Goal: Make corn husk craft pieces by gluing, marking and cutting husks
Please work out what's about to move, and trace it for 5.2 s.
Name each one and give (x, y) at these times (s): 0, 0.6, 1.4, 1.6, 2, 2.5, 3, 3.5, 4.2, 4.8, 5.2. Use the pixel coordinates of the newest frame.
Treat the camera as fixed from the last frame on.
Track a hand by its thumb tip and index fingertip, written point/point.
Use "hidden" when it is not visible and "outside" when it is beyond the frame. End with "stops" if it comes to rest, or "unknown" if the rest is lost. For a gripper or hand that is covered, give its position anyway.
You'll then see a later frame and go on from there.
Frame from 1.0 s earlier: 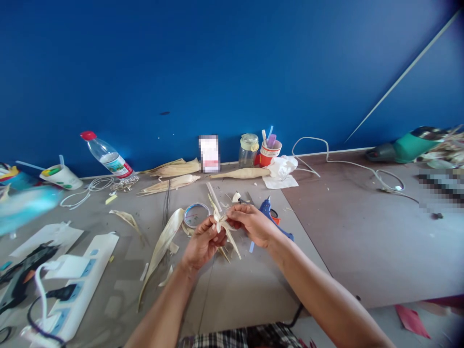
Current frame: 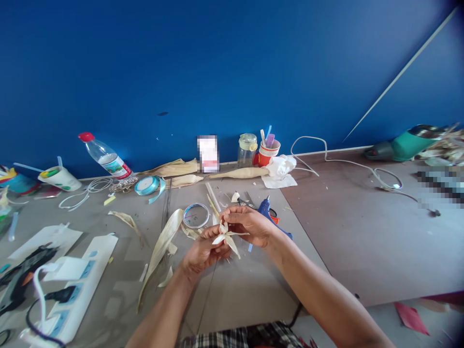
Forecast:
corn husk flower on wire stem: (225, 235) (226, 235) (225, 236) (225, 236) (227, 238) (231, 238) (232, 238) (232, 238) (223, 230) (211, 215) (212, 218)
left hand: (222, 237)/(223, 241) (223, 235)/(223, 241) (222, 238)/(221, 243) (223, 237)/(221, 242) (226, 238)/(227, 242) (229, 240)/(224, 246) (229, 240)/(225, 246) (230, 241)/(226, 246) (221, 233)/(217, 238) (211, 221)/(209, 225) (211, 221)/(213, 229)
right hand: (223, 217)/(224, 221) (227, 210)/(231, 224) (223, 222)/(220, 213) (223, 215)/(222, 211) (224, 225)/(223, 228) (223, 222)/(224, 223) (226, 225)/(221, 225) (227, 229)/(221, 226) (228, 206)/(228, 206) (229, 212)/(227, 197) (226, 213)/(221, 215)

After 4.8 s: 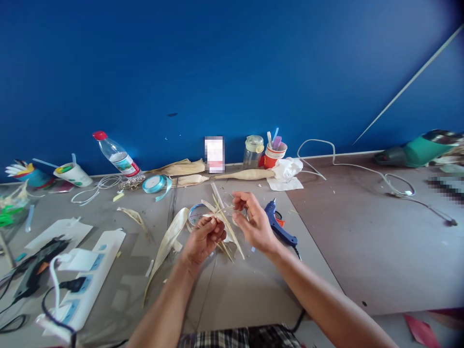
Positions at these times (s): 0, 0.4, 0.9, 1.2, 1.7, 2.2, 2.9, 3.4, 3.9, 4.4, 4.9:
corn husk flower on wire stem: (217, 215) (218, 217) (214, 221) (211, 216) (194, 200) (200, 201) (213, 184) (223, 177) (206, 191) (233, 169) (236, 162)
left hand: (217, 220)/(215, 224) (217, 220)/(218, 228) (214, 225)/(211, 235) (211, 222)/(211, 228) (200, 211)/(200, 212) (201, 213)/(200, 213) (206, 208)/(210, 208) (190, 206)/(192, 201) (204, 212)/(209, 202) (211, 215)/(212, 218) (168, 206)/(168, 211)
right hand: (235, 212)/(233, 197) (232, 212)/(227, 215) (230, 221)/(222, 225) (232, 215)/(226, 217) (217, 233)/(216, 239) (213, 249)/(211, 255) (219, 231)/(220, 236) (223, 223)/(225, 229) (215, 239)/(222, 244) (226, 215)/(229, 221) (234, 206)/(237, 212)

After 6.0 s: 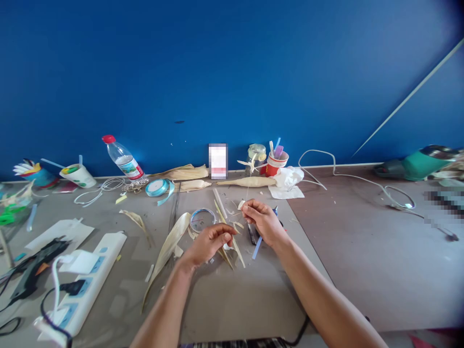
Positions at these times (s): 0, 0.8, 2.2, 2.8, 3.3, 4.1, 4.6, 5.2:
corn husk flower on wire stem: (251, 164) (233, 178) (233, 174) (227, 180) (225, 181) (223, 184) (222, 187) (215, 199)
thin straight wire: hidden hidden hidden (177, 207) (180, 191) (185, 187) (200, 240) (217, 271)
left hand: (231, 233)/(236, 236) (225, 223)/(226, 233) (173, 216)/(172, 214) (170, 212)/(171, 213) (171, 208)/(173, 208) (190, 221)/(192, 221) (197, 246)/(199, 249) (225, 247)/(226, 248)
right hand: (243, 207)/(244, 212) (231, 219)/(234, 226) (235, 214)/(235, 219) (231, 220)/(231, 226) (231, 220)/(230, 225) (229, 221)/(229, 227) (229, 221)/(229, 226) (234, 216)/(227, 215)

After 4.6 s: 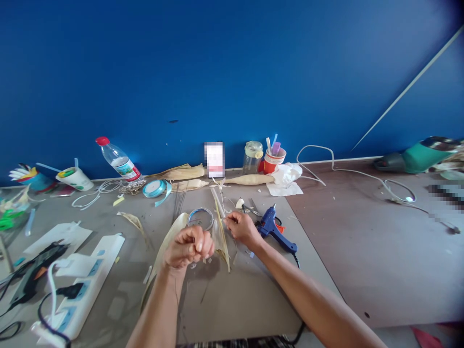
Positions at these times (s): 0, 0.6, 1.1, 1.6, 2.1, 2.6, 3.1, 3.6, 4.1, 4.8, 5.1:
corn husk flower on wire stem: (219, 186) (211, 198) stops
thin straight wire: (194, 242) (213, 272) (215, 278) (221, 274) (214, 279) (183, 210) (180, 208) (170, 205) (180, 229) (197, 271) (191, 274)
left hand: (191, 248)/(193, 251) (220, 248)/(222, 248) (229, 246)/(232, 248) (231, 241)/(233, 246) (220, 227)/(226, 227) (194, 212)/(198, 209) (185, 208)/(191, 207) (161, 207)/(166, 205) (109, 254)/(140, 234) (213, 228)/(217, 230) (206, 221)/(206, 221)
right hand: (226, 220)/(226, 225) (230, 216)/(224, 214) (235, 211)/(233, 215) (235, 211)/(237, 216) (238, 207)/(240, 212) (224, 227)/(223, 234) (178, 320)/(178, 321) (203, 227)/(205, 236) (201, 168)/(198, 173) (213, 203)/(210, 207) (215, 232)/(216, 229)

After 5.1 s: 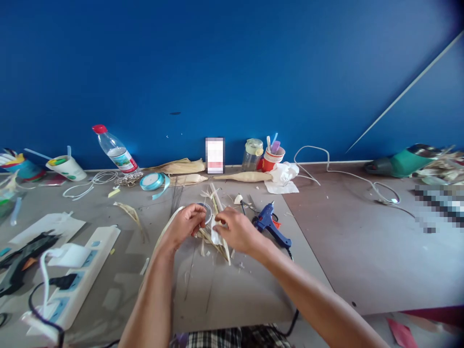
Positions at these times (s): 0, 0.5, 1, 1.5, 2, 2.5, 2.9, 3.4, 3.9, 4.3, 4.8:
thin straight wire: (190, 266) (182, 271) hidden hidden hidden hidden hidden hidden hidden hidden hidden
wide flat corn husk piece: (218, 235) (220, 223) (241, 244) (245, 246) (246, 244) (247, 243) (245, 239) (244, 226) (244, 228) (245, 235) (245, 241)
blue hot glue gun: (267, 219) (267, 219) (267, 219) (269, 218) (269, 214) (273, 213) (269, 213) (273, 209) stops
left hand: (207, 214)/(206, 214) (205, 216)/(204, 220) (224, 234)/(233, 225) (232, 235)/(238, 240) (228, 234)/(237, 237) (228, 232)/(236, 235) (226, 228)/(235, 230) (228, 230)/(236, 230) (231, 237)/(239, 239) (232, 244)/(239, 248) (237, 252)/(240, 253)
right hand: (215, 225)/(216, 223) (222, 237)/(223, 242) (252, 244)/(250, 252) (273, 239)/(272, 229) (281, 231)/(279, 222) (286, 228)/(282, 219) (282, 224)/(278, 213) (257, 223)/(249, 215) (252, 224)/(247, 220) (253, 228)/(244, 226) (252, 231)/(244, 234)

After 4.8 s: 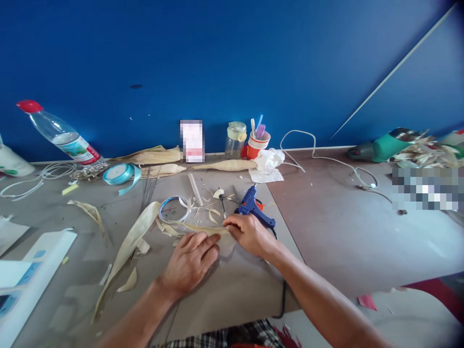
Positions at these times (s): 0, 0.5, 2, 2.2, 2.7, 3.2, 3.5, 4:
wide flat corn husk piece: (222, 239) (223, 245) (228, 248) (228, 248) (226, 248) (225, 238) stops
blue hot glue gun: (250, 205) (250, 205) (261, 205) stops
black pen: (223, 206) (223, 206) (223, 206) (227, 216) (226, 209) (250, 199) (258, 197) (238, 204)
left hand: (213, 252)/(217, 251) (217, 255)/(221, 254) (215, 258)/(221, 254) (214, 259)/(221, 254) (215, 259)/(220, 255) (211, 250)/(220, 242) stops
right hand: (231, 227)/(223, 230) (229, 231)/(224, 235) (234, 219)/(226, 220) (228, 221)/(224, 223) (235, 209)/(228, 209) (281, 187)/(251, 192) (256, 199)/(251, 198) (238, 213)/(228, 209)

